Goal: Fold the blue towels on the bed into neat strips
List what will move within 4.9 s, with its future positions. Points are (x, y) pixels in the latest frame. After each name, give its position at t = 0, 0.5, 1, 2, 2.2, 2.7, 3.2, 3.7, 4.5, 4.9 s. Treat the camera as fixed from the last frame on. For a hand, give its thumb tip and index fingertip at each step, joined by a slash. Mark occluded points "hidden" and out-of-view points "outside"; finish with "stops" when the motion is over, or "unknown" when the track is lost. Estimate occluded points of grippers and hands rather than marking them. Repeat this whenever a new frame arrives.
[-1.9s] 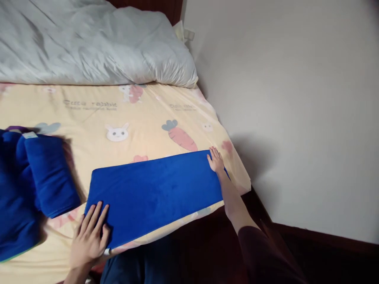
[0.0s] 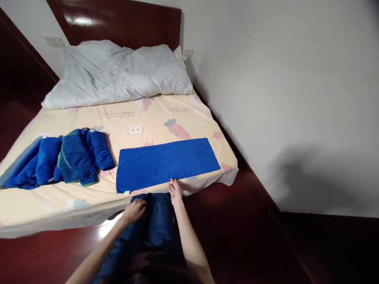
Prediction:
blue towel: (169, 163) (169, 163) (172, 162) (173, 161) (172, 159) (167, 145) (141, 147) (129, 192) (134, 139) (138, 149)
left hand: (145, 205)/(149, 203) (161, 152)/(164, 152) (171, 145)/(171, 142) (167, 136)/(168, 134) (165, 131)/(166, 130) (142, 112)/(140, 107) (82, 111)/(85, 103) (55, 173)/(68, 158) (94, 120)/(90, 103) (103, 165)/(109, 155)
right hand: (175, 179)/(174, 179) (176, 178)/(174, 178) (177, 180)/(175, 177) (180, 182)/(178, 183) (185, 179)/(185, 180) (204, 150)/(211, 146) (197, 131)/(206, 123) (192, 172)/(200, 160) (168, 122)/(174, 118) (168, 159)/(170, 157)

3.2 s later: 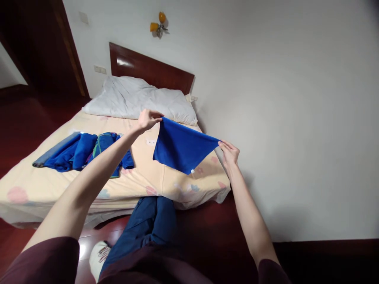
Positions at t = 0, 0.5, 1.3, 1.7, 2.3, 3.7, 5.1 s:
blue towel: (184, 146) (178, 168) (171, 143) (167, 152) (162, 168) stops
left hand: (162, 120)/(164, 117) (153, 145)/(153, 141) (155, 126)/(153, 117) (142, 157)/(147, 151) (141, 181)/(140, 178) (150, 147)/(150, 149) (150, 148)/(148, 148)
right hand: (218, 142)/(220, 140) (216, 161)/(218, 158) (195, 137)/(198, 136) (187, 163)/(187, 163) (177, 182)/(179, 181) (175, 151)/(178, 157) (167, 154)/(169, 150)

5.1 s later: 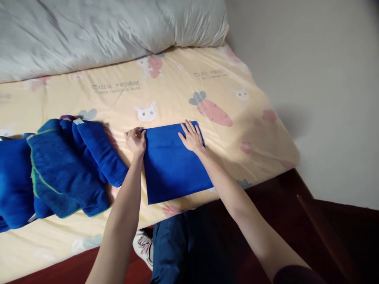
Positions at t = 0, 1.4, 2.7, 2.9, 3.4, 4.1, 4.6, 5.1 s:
blue towel: (176, 162) (176, 158) (176, 158) (176, 158) (176, 157) (177, 168) stops
left hand: (144, 130)/(141, 129) (169, 160)/(164, 145) (174, 207)/(174, 188) (163, 212)/(165, 194) (150, 205)/(154, 195) (150, 220)/(153, 208) (147, 220)/(146, 219) (145, 205)/(146, 208)
right hand: (180, 133)/(182, 123) (185, 131)/(188, 120) (198, 201)/(194, 185) (207, 197)/(200, 186) (216, 188)/(207, 177) (221, 202)/(213, 196) (217, 199)/(219, 198) (215, 194)/(221, 199)

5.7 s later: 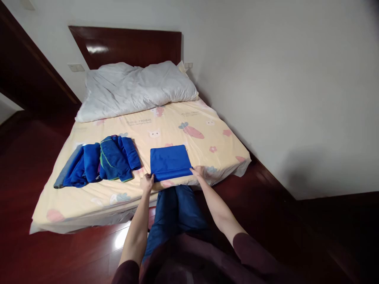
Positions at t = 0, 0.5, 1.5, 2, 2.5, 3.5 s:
left hand: (153, 174)/(151, 176) (161, 181)/(163, 174) (153, 179)/(154, 171) (152, 173)/(153, 174) stops
right hand: (190, 168)/(192, 171) (188, 177)/(183, 170) (192, 172)/(188, 167) (191, 167)/(191, 166) stops

